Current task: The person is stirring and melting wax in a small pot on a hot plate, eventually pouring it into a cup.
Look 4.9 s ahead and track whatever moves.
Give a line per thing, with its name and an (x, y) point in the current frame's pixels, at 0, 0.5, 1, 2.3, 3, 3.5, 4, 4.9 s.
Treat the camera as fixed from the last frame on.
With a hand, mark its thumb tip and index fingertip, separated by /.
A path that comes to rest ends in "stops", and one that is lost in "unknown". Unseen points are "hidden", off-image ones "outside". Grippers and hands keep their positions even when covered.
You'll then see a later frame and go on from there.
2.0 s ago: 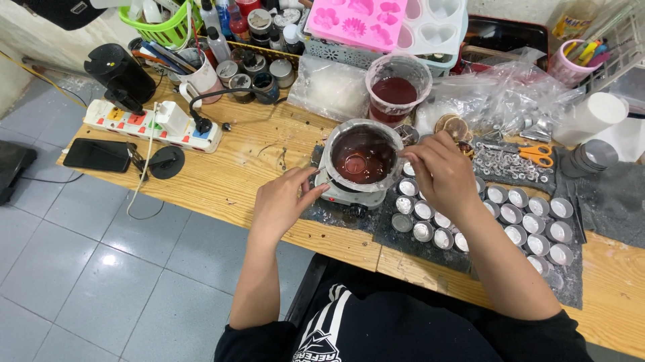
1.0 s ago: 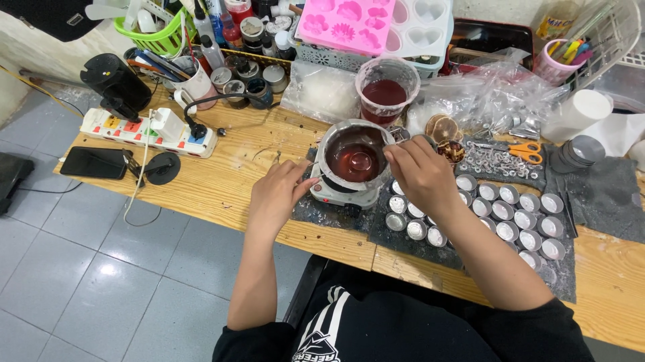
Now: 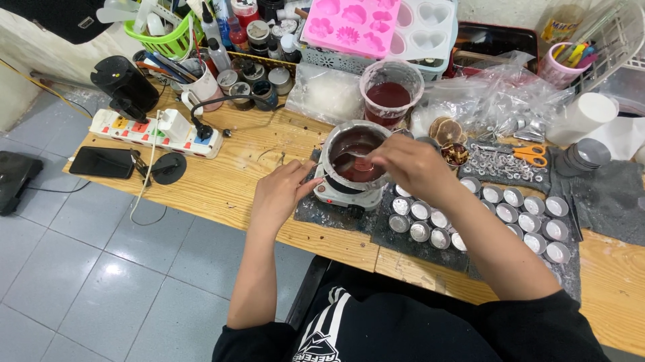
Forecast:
metal spoon: (361, 157) (371, 141) (386, 144) (384, 133) stops
metal tweezers: (577, 218) (577, 218) (577, 218) (585, 202) (382, 151) (372, 148) (370, 138) (398, 151)
small aluminium tealight cup: (363, 166) (363, 166) (363, 166) (363, 166) (363, 166) (362, 165) (352, 144) (378, 157)
right hand: (372, 165)/(369, 159) (382, 153)/(381, 146) (409, 132)/(405, 122) (590, 215)/(602, 216) (393, 160)/(401, 156) (389, 152)/(395, 153) (384, 140)/(389, 138) (422, 161)/(420, 161)

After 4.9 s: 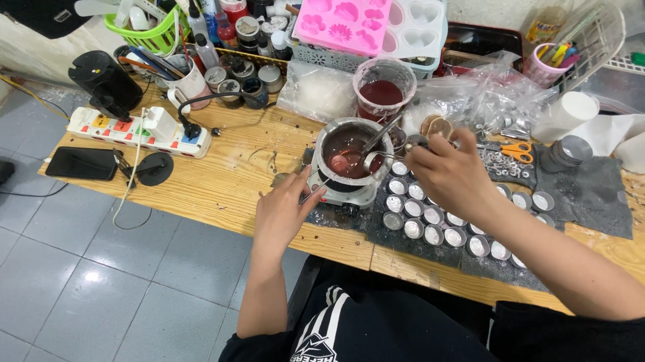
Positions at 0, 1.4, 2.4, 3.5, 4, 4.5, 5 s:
metal tweezers: (395, 157) (409, 167) (538, 184) (599, 240) (571, 194) (572, 202) (573, 212)
small aluminium tealight cup: (374, 162) (377, 157) (496, 187) (555, 267) stops
right hand: (417, 165)/(416, 166) (418, 176)/(420, 172) (550, 196)/(552, 201) (614, 247)/(618, 250) (565, 203)/(574, 207) (451, 152)/(458, 129) (392, 145)/(387, 142)

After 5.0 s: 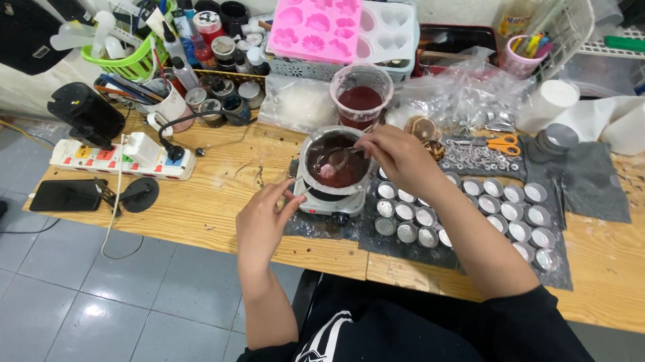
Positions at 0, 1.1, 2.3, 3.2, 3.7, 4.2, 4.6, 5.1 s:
metal spoon: (354, 151) (355, 159) (356, 149) (352, 153) (354, 150) (356, 148) (358, 151) (354, 165)
right hand: (365, 148)/(360, 146) (369, 159)/(368, 159) (372, 147)/(368, 147) (365, 156)/(360, 152) (369, 152)/(368, 151) (366, 153)/(364, 150) (368, 156)/(369, 152) (365, 156)/(364, 156)

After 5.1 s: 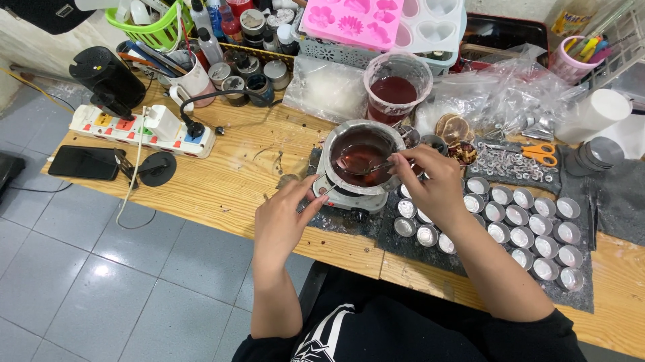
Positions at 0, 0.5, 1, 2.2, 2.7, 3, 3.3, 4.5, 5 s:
metal spoon: (383, 166) (391, 152) (390, 147) (374, 177) (386, 183) (382, 181) (379, 160) (387, 179) (387, 179)
right hand: (397, 157)/(395, 157) (401, 159)/(405, 154) (404, 161)/(405, 153) (408, 211)/(389, 197) (422, 214)/(419, 184) (400, 210)/(394, 185) (394, 160)/(386, 152) (411, 195)/(412, 165) (612, 204)/(622, 204)

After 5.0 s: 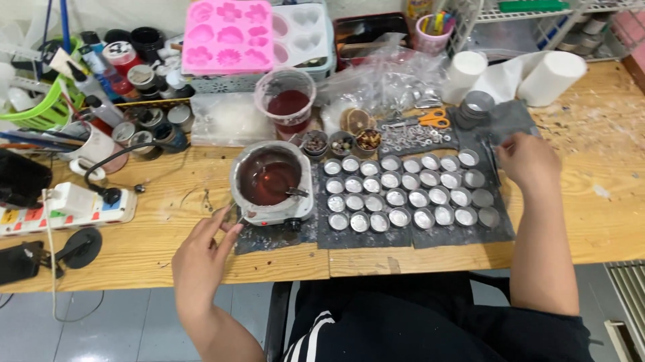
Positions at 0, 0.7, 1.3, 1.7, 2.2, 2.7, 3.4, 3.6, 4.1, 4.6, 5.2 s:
small metal melting pot with wire handle: (270, 178) (265, 177) (255, 182) (252, 181) (255, 181) (253, 181) (264, 177) stops
metal tweezers: (493, 159) (460, 111) (268, 169) (263, 168) (269, 163) (262, 163) (364, 119) (404, 109) (453, 130) (460, 132) (486, 164)
right hand: (495, 147)/(503, 144) (480, 127)/(489, 122) (277, 167)/(285, 158) (272, 163)/(280, 158) (282, 159)/(290, 153) (274, 161)/(282, 160) (377, 121)/(384, 120) (412, 111)/(421, 114) (452, 131)/(457, 134) (461, 137)/(469, 135) (485, 158)/(500, 163)

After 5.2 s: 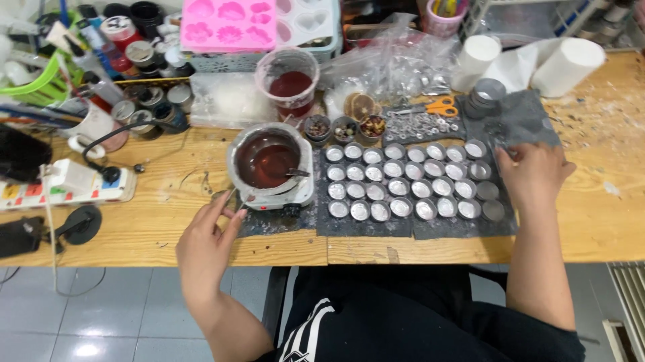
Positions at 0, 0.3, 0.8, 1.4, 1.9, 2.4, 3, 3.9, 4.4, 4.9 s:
small metal melting pot with wire handle: (269, 160) (264, 163) (254, 166) (254, 166) (254, 166) (254, 166) (254, 166) (254, 173) (250, 174) (245, 174)
metal spoon: (298, 173) (298, 173) (285, 168) (280, 166) (281, 169) (281, 167) (279, 165) (276, 161) (284, 163) (283, 153)
metal tweezers: (497, 159) (474, 168) stops
left hand: (246, 215)/(229, 193) (248, 216)/(233, 198) (246, 217)/(222, 193) (296, 225)/(279, 221) (294, 217)/(278, 224) (287, 212)/(281, 226) (291, 212)/(282, 229) (193, 219)/(238, 225) (220, 212)/(260, 213) (248, 213)/(264, 227)
right hand: (497, 153)/(511, 159) (349, 198)/(344, 162) (291, 171)/(287, 162) (281, 162)/(285, 159) (282, 165)/(286, 161) (283, 162)/(286, 158) (283, 163)/(286, 158) (285, 169)/(281, 162) (294, 157)/(291, 154) (292, 152)/(290, 151)

